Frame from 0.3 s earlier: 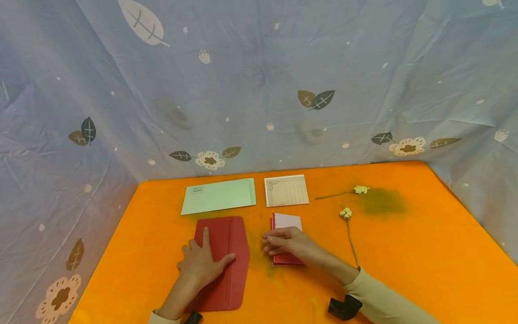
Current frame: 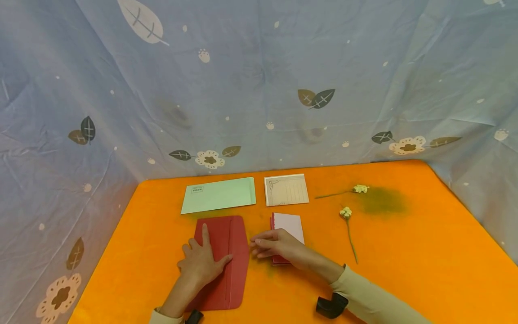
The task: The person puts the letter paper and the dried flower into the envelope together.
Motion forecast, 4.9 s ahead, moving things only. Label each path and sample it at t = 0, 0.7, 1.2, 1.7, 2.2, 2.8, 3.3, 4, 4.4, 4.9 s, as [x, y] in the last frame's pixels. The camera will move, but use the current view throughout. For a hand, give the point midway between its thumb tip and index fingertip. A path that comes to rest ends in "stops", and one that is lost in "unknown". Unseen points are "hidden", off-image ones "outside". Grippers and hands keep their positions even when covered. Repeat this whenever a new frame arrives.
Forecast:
left hand: [218, 243] [221, 244] [222, 244] [229, 244] [226, 242] [233, 251] stops
right hand: [253, 244] [239, 247] [230, 244] [232, 244] [232, 244] [231, 242] [243, 239] [296, 216] [296, 224] [296, 228]

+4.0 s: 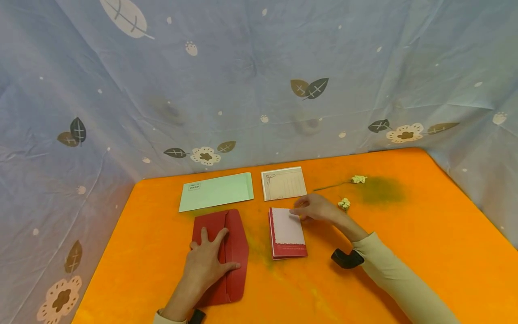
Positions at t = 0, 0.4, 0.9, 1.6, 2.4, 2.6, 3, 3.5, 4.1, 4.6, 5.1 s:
red and white folded card: [287, 233] [287, 233] [287, 235] [279, 235] [248, 234] [246, 235] [241, 237] [234, 239] [233, 238] [230, 240] [227, 240]
right hand: [294, 210] [294, 218] [294, 222] [289, 221] [260, 227] [259, 228] [253, 229] [245, 232] [242, 230] [234, 234] [230, 233]

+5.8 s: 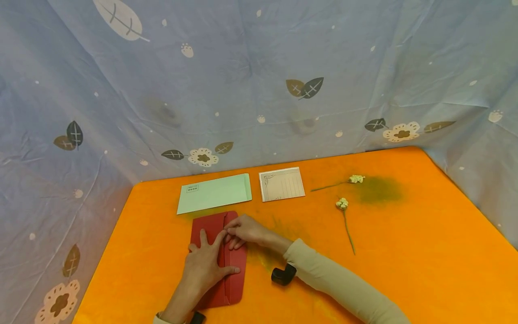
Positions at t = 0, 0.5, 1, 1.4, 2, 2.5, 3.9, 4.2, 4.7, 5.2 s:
yellow dried flower: [345, 220] [345, 220] [345, 220] [345, 220] [345, 220] [345, 218] [309, 211] [292, 214] [273, 220] [254, 221]
right hand: [225, 234] [237, 225] [274, 205] [308, 196] [342, 207] [348, 217] [309, 207] [292, 210] [272, 216] [254, 219]

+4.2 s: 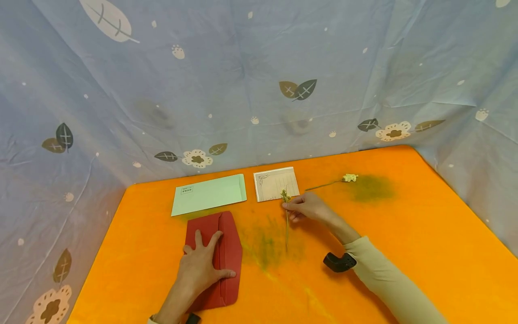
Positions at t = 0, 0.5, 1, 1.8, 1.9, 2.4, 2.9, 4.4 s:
yellow dried flower: [287, 215] [267, 221] [249, 223] [230, 235] [229, 236] [228, 237] [222, 239] [223, 245]
right hand: [286, 210] [267, 217] [248, 220] [229, 232] [228, 233] [227, 235] [222, 237] [222, 231]

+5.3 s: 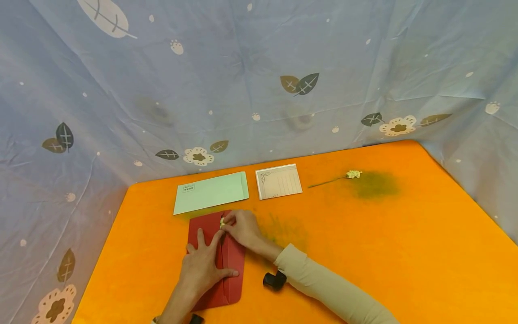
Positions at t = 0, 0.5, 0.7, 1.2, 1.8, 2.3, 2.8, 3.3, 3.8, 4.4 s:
yellow dried flower: [223, 234] [222, 233] [222, 233] hidden hidden [226, 273] stops
left hand: [230, 251] [230, 251] [231, 251] [230, 252] [231, 253] [230, 243] [230, 214] [237, 194] [242, 190] [243, 190]
right hand: [222, 226] [222, 224] [221, 224] [221, 223] [225, 225] [239, 214] [249, 195] [249, 182] [247, 181] [243, 186]

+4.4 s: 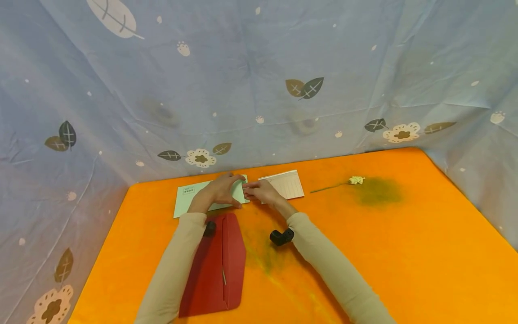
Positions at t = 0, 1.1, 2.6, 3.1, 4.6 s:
cream lined letter paper: [281, 186] [280, 185] [277, 185] [276, 186] [257, 186]
right hand: [244, 189] [265, 177] [297, 182] [293, 175] [276, 180]

